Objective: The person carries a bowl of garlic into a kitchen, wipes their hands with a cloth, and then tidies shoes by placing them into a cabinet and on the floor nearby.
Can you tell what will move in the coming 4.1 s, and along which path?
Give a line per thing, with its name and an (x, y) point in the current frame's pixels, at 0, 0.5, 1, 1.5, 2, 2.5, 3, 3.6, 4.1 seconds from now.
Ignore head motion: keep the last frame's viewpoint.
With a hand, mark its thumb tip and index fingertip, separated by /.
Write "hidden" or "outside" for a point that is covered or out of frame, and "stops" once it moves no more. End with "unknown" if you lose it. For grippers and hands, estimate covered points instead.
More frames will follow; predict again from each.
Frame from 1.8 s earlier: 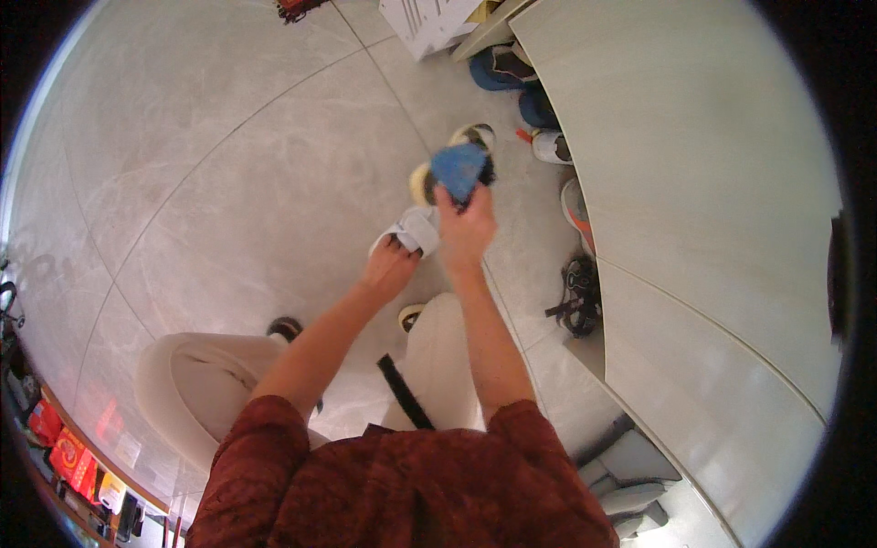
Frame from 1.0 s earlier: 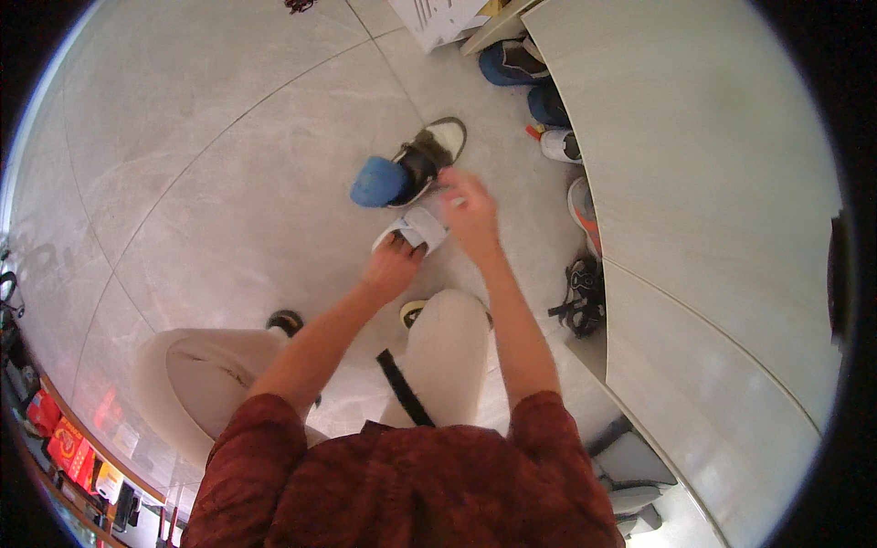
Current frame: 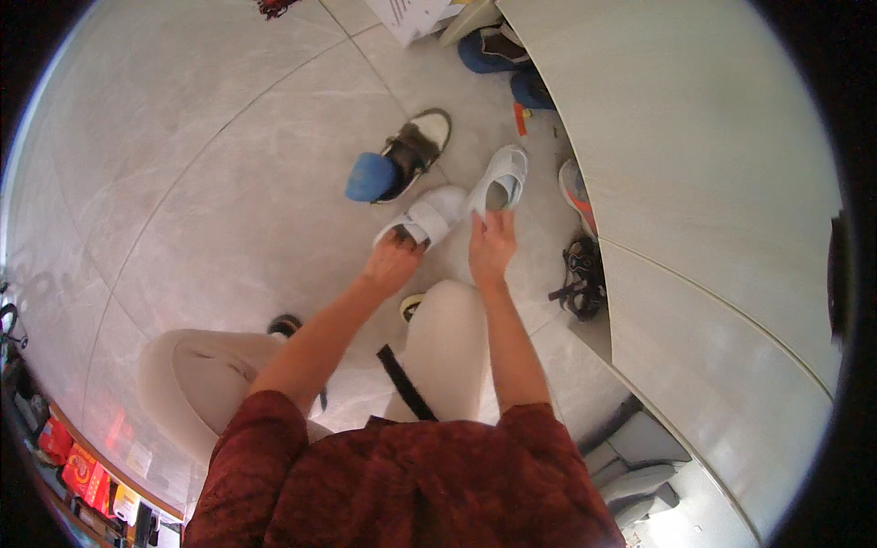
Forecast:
white velcro shoe: (426, 219) (425, 209) (425, 209) (426, 208) (427, 210) (429, 210) (426, 209) (422, 205) (423, 194)
white velcro shoe: (499, 182) (494, 214) stops
black canvas sneaker with red heel: hidden hidden (515, 38) (502, 85) (493, 117) (496, 128) stops
black canvas sneaker with red heel: hidden hidden hidden hidden hidden hidden hidden (534, 166) (499, 184)
left hand: (412, 258)/(419, 246) (405, 255)/(418, 240) (406, 256)/(418, 244) (408, 253)/(417, 242) (408, 254)/(422, 241) (409, 258)/(422, 245) (408, 255)/(420, 243) (405, 250)/(414, 243) (406, 238)/(416, 233)
right hand: (476, 219)/(483, 218) (491, 141)/(512, 118) (498, 41)/(530, 33) (489, 137)/(493, 125) (481, 179)/(482, 168) (501, 142)/(512, 137) (535, 87)/(550, 77) (503, 211)/(515, 211) (448, 222)/(464, 217)

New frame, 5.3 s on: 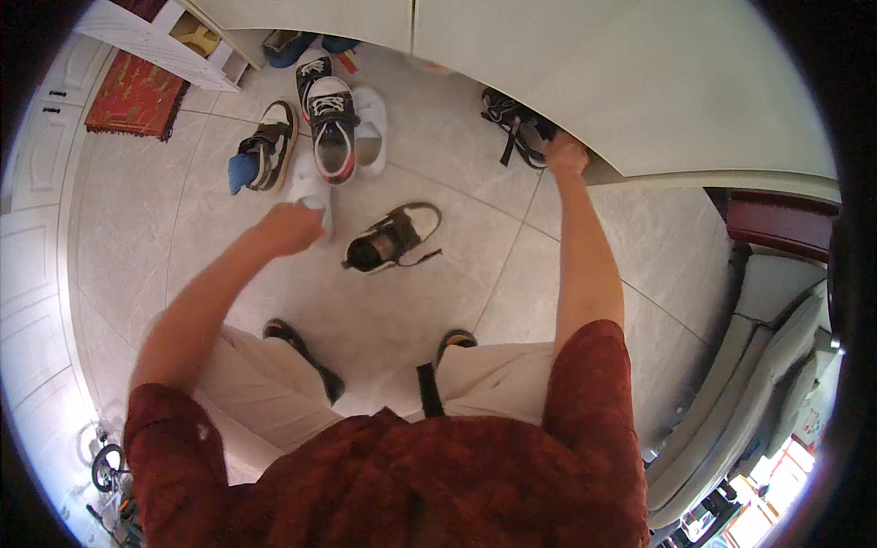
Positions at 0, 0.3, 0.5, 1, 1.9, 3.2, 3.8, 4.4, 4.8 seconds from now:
pair of black strap sandals: (521, 126) (519, 129) (516, 134) (499, 179) (491, 154) stops
blue slipper with white logo: (285, 47) (285, 47) (285, 47) (285, 47) (285, 47) (295, 63) (291, 54) (202, 152) (274, 130)
blue fleece-lined slipper: (340, 44) (340, 44) (340, 44) (340, 44) (340, 44) hidden hidden (283, 114) (371, 119)
left hand: (319, 233)/(306, 231) (338, 273)/(342, 252) (346, 268)/(354, 245) (373, 270)/(377, 254) (347, 199)/(350, 192) (357, 46)/(349, 26) (345, 26)/(341, 12) (263, 164)/(258, 156) (336, 206)/(341, 196)
right hand: (544, 142)/(557, 131) (542, 132)/(550, 114) (533, 141)/(539, 126) (505, 181)/(516, 173) (384, 100)/(377, 86) (369, 3)/outside (365, 2)/outside (347, 21)/outside (364, 148)/(404, 151)

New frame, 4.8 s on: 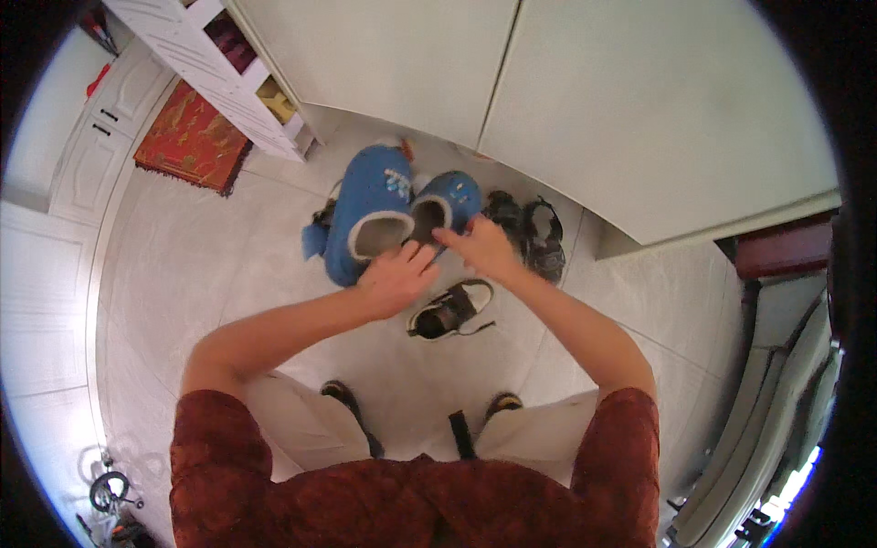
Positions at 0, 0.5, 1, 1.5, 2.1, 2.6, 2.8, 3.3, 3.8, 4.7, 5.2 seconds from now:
blue slipper with white logo: (370, 212) (424, 238) (417, 243) (419, 214) (424, 214) (429, 222) (428, 225) (431, 231) (446, 235) (467, 257) (479, 268)
blue fleece-lined slipper: (443, 210) (471, 235) (465, 238) (463, 221) (466, 209) (469, 225) (466, 225) (470, 223) (466, 215) (459, 209) (451, 200)
left hand: (416, 283)/(423, 275) (448, 279)/(453, 268) (422, 281)/(415, 267) (429, 248)/(414, 234) (425, 256)/(419, 227) (453, 243)/(433, 229) (454, 241)/(432, 227) (460, 237)/(430, 220) (449, 204)/(434, 206) (466, 237)/(453, 234) (456, 227)/(444, 214)
right hand: (440, 236)/(467, 239) (483, 246)/(494, 241) (478, 242)/(487, 240) (483, 238)/(490, 235) (484, 231)/(490, 215) (488, 232)/(495, 232) (490, 232)/(493, 236) (495, 227)/(493, 232) (499, 226)/(490, 216) (493, 224)/(482, 213) (473, 218)/(462, 221)

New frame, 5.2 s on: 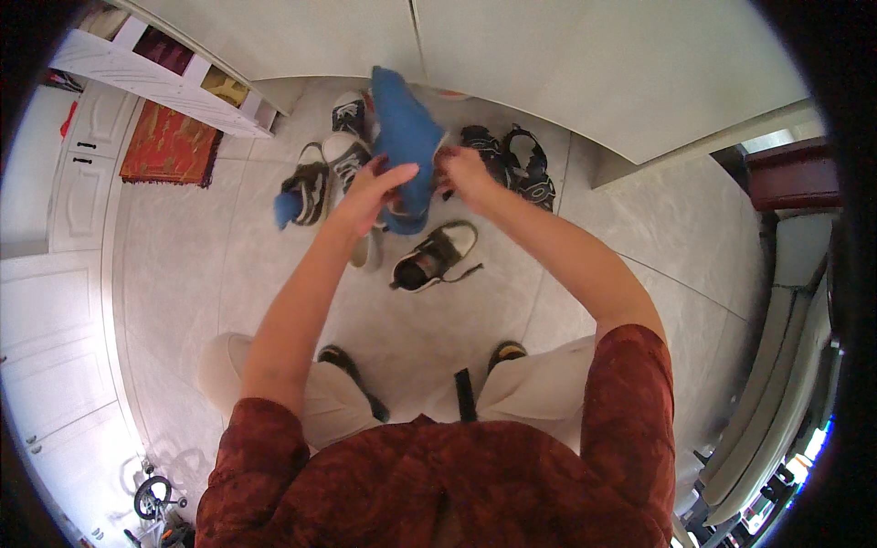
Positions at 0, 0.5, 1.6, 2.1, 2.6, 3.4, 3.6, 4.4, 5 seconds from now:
blue fleece-lined slipper: (407, 141) (437, 128) (376, 155) (385, 159) (390, 154) (362, 155) (353, 158) (345, 161) (370, 170)
left hand: (408, 166)/(404, 157) (452, 187)/(398, 142) (352, 168)/(371, 163) (365, 174)/(384, 169) (371, 173)/(395, 168) (350, 178)/(377, 171) (335, 182)/(361, 176) (329, 185)/(357, 180) (343, 186)/(385, 173)
right hand: (436, 156)/(426, 161) (437, 147)/(416, 155) (449, 156)/(434, 156) (441, 147)/(446, 160) (437, 105)/(430, 105) (234, 79)/(238, 78) (208, 65)/(211, 63) (221, 52)/(224, 51) (410, 176)/(426, 163)

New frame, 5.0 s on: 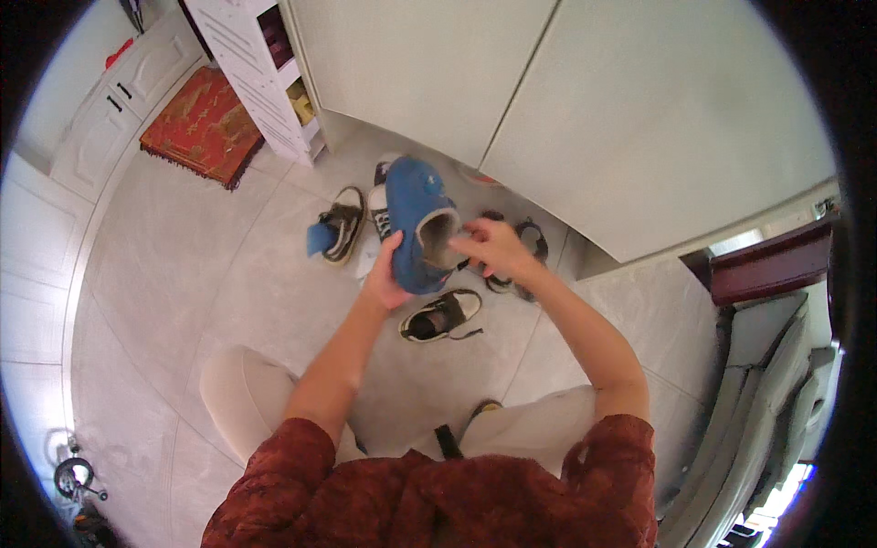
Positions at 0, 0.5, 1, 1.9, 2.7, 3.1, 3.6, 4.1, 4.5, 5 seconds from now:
blue slipper with white logo: hidden (442, 236) (442, 236) (447, 236) (484, 250) (484, 250) (490, 225) (437, 230) (429, 232) (423, 237)
blue fleece-lined slipper: (421, 223) (472, 231) (470, 234) (396, 221) (439, 242) (439, 241) (439, 239) (471, 246) (466, 255) (463, 250)
left hand: (395, 230)/(429, 230) (446, 241)/(443, 242) (466, 294)/(469, 269) (406, 274)/(403, 263) (414, 292)/(423, 283) (413, 298)/(423, 288) (417, 303)/(432, 291) (415, 308)/(426, 302) (416, 289)/(421, 273) (409, 289)/(411, 271)
right hand: (458, 238)/(467, 231) (489, 263)/(487, 270) (491, 261)/(493, 268) (435, 270)/(433, 251) (474, 304)/(471, 291) (478, 304)/(472, 292) (464, 267)/(476, 258) (426, 279)/(431, 271) (464, 288)/(463, 279) (449, 275)/(458, 269)

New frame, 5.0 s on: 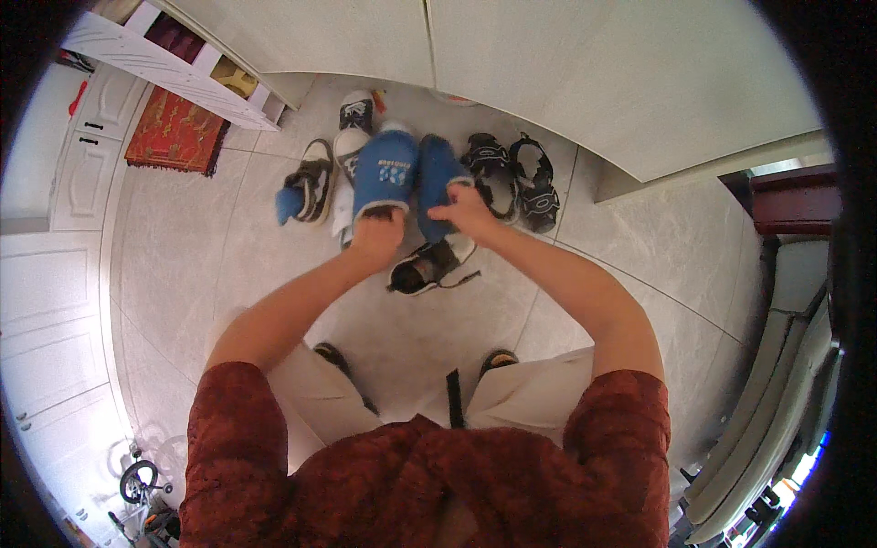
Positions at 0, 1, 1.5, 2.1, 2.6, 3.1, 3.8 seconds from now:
white velcro shoe: (395, 130) (395, 130) (395, 130) (395, 130) (394, 160) (387, 221) (381, 221)
black canvas sneaker with red heel: (349, 158) (349, 158) (349, 158) (349, 158) (347, 182) (312, 246) (307, 259)
blue slipper with white logo: (385, 181) (391, 183) (355, 181) (279, 304) (286, 289) (291, 274) (311, 295)
blue fleece-lined slipper: (440, 185) (443, 204) (419, 196) (326, 276) (320, 281) (331, 301) (349, 302)
left hand: (391, 238)/(390, 217) (410, 236)/(437, 214) (380, 195)/(397, 175) (317, 282)/(316, 277) (326, 272)/(323, 261) (346, 283)/(360, 247) (372, 256)/(367, 268)
right hand: (431, 216)/(443, 207) (435, 228)/(439, 204) (455, 167)/(457, 165) (415, 213)/(397, 192) (421, 234)/(410, 217) (384, 270)/(387, 254) (403, 228)/(391, 208)

